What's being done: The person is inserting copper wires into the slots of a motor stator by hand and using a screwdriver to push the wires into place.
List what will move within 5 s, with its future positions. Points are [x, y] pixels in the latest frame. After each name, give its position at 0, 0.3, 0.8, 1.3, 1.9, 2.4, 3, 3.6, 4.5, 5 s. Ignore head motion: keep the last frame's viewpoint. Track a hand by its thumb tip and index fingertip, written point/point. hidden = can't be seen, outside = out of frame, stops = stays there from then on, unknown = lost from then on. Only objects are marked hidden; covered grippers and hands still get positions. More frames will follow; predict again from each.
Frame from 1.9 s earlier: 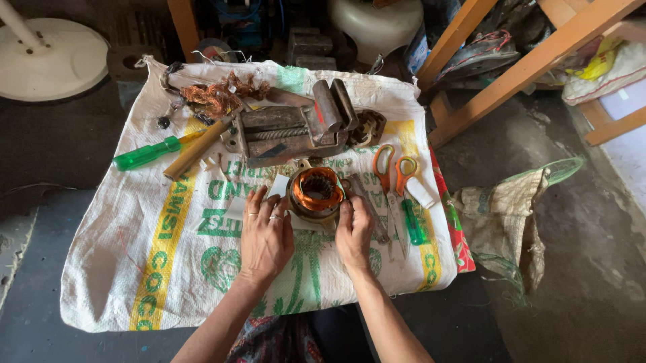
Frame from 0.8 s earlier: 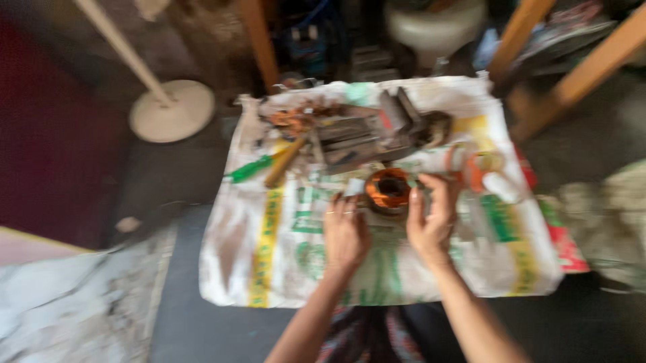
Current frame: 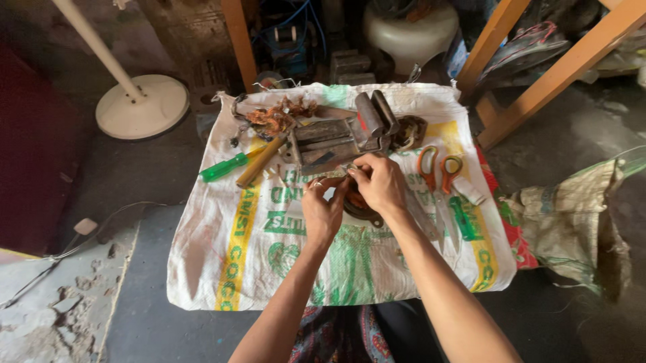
flat metal scraping blade: [426, 215] [426, 215] [426, 215] [426, 215] [416, 204] [409, 195] [361, 177] [360, 168] [360, 162] [348, 162]
left hand: [346, 182]/[342, 178] [345, 182]/[342, 179] [348, 181]/[345, 167] [350, 171]/[348, 167] [353, 167]/[351, 167] [356, 174]/[351, 165] [351, 173]/[354, 171] stops
right hand: [352, 171]/[358, 164] [349, 170]/[354, 168] [347, 165]/[351, 162] [348, 163]/[352, 160] [392, 161]/[395, 159] [404, 203]/[420, 191] [359, 183]/[365, 172] [354, 171]/[358, 160] [357, 171]/[366, 156] [346, 167]/[354, 165]

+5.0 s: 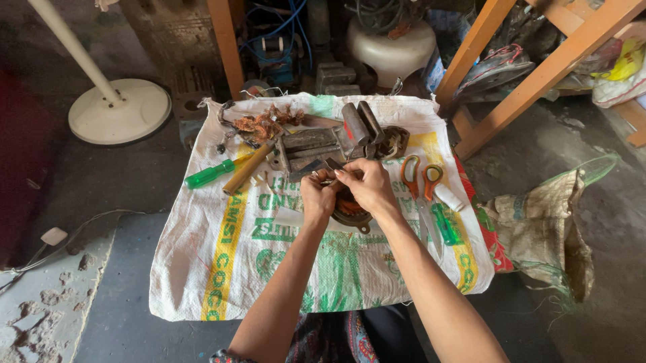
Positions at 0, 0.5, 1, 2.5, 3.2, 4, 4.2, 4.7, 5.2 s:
flat metal scraping blade: [339, 169] [342, 166] [367, 152] [337, 170] [340, 178] [338, 170] [345, 162] [339, 177] [339, 172]
right hand: [338, 174]/[345, 172] [342, 171]/[348, 168] [365, 159]/[373, 146] [348, 176]/[351, 173] [337, 184]/[349, 167] [341, 177]/[349, 172] [345, 168]/[352, 162] [338, 183]/[349, 172] [342, 177]/[348, 174]

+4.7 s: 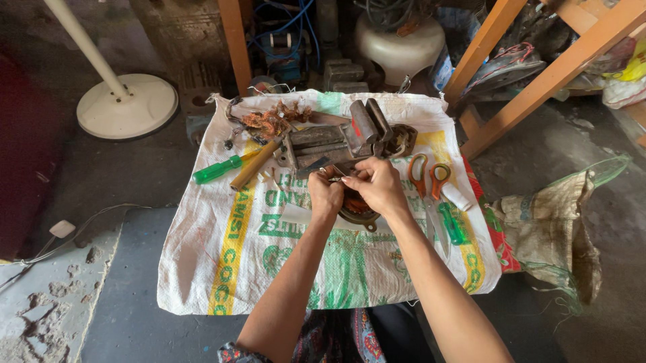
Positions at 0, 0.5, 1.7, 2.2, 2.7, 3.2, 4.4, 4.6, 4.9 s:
flat metal scraping blade: [345, 173] [346, 168] [341, 169] [346, 166] [359, 149] [385, 174] [355, 162] [359, 159] [381, 139]
right hand: [344, 180]/[355, 169] [348, 173]/[354, 170] [345, 178]/[352, 168] [348, 174]/[353, 168] [362, 160]/[368, 155] [374, 160]/[373, 158] [351, 170]/[354, 154] [352, 167]/[355, 153] [370, 151]/[374, 136]

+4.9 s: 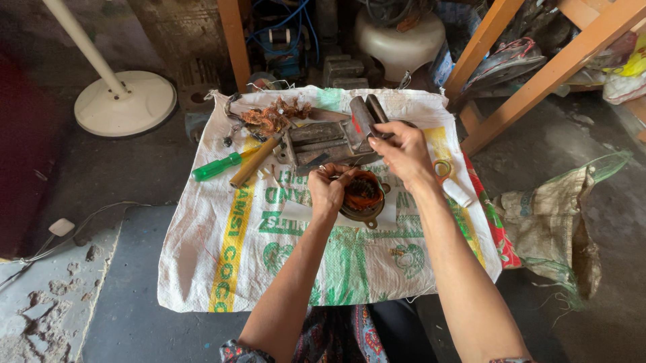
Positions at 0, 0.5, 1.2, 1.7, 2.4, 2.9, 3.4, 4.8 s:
flat metal scraping blade: [382, 135] [359, 160] [358, 141] [382, 140] [353, 171] [354, 168] [358, 163] [355, 160]
right hand: [371, 147]/[374, 132] [349, 168]/[355, 155] [361, 151]/[362, 142] [370, 161]/[370, 153] [350, 182]/[356, 160] [349, 175]/[352, 168] [352, 172]/[355, 165] [348, 171]/[351, 153]

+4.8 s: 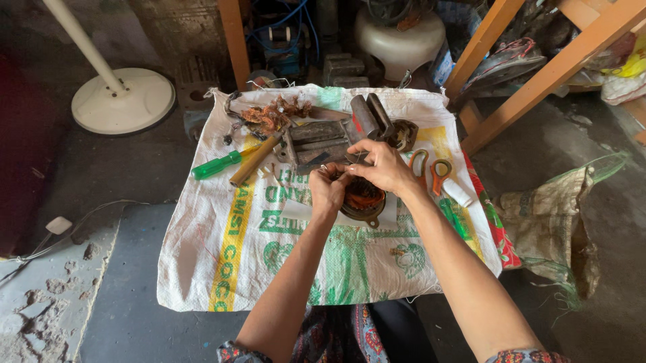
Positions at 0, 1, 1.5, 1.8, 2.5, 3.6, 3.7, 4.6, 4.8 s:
flat metal scraping blade: [356, 159] [377, 138] [357, 171] [353, 167] [356, 166] [382, 161] [363, 175] [346, 186] [345, 186]
left hand: [351, 171]/[352, 171] [354, 170]/[353, 170] [348, 173]/[350, 172] [348, 173]/[350, 174] [350, 174]/[348, 178] [351, 198]/[331, 185] [347, 197]/[338, 193] [346, 193]/[338, 192] [349, 192]/[337, 189]
right hand: [349, 170]/[352, 152] [368, 150]/[376, 135] [349, 180]/[363, 168] [349, 176]/[356, 163] [352, 174]/[357, 166] [374, 172]/[372, 159] [363, 187]/[359, 172] [347, 199]/[349, 187] [348, 198]/[349, 187]

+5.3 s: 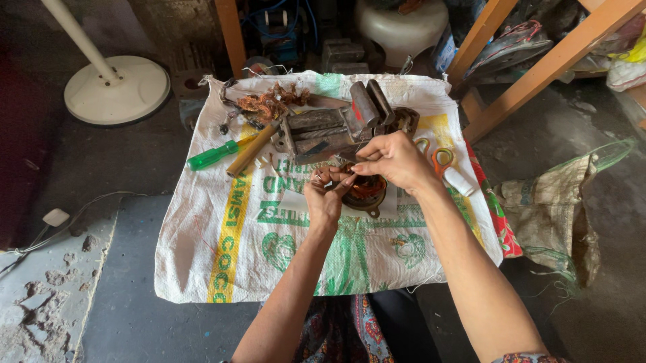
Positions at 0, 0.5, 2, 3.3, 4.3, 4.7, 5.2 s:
flat metal scraping blade: [354, 158] [352, 172] [348, 167] [345, 173] [367, 137] [362, 177] [348, 167]
right hand: [358, 168]/[356, 156] [353, 185]/[368, 150] [354, 179]/[355, 168] [348, 184]/[351, 175] [372, 149]/[377, 140] [363, 187]/[368, 161] [355, 177]/[357, 168]

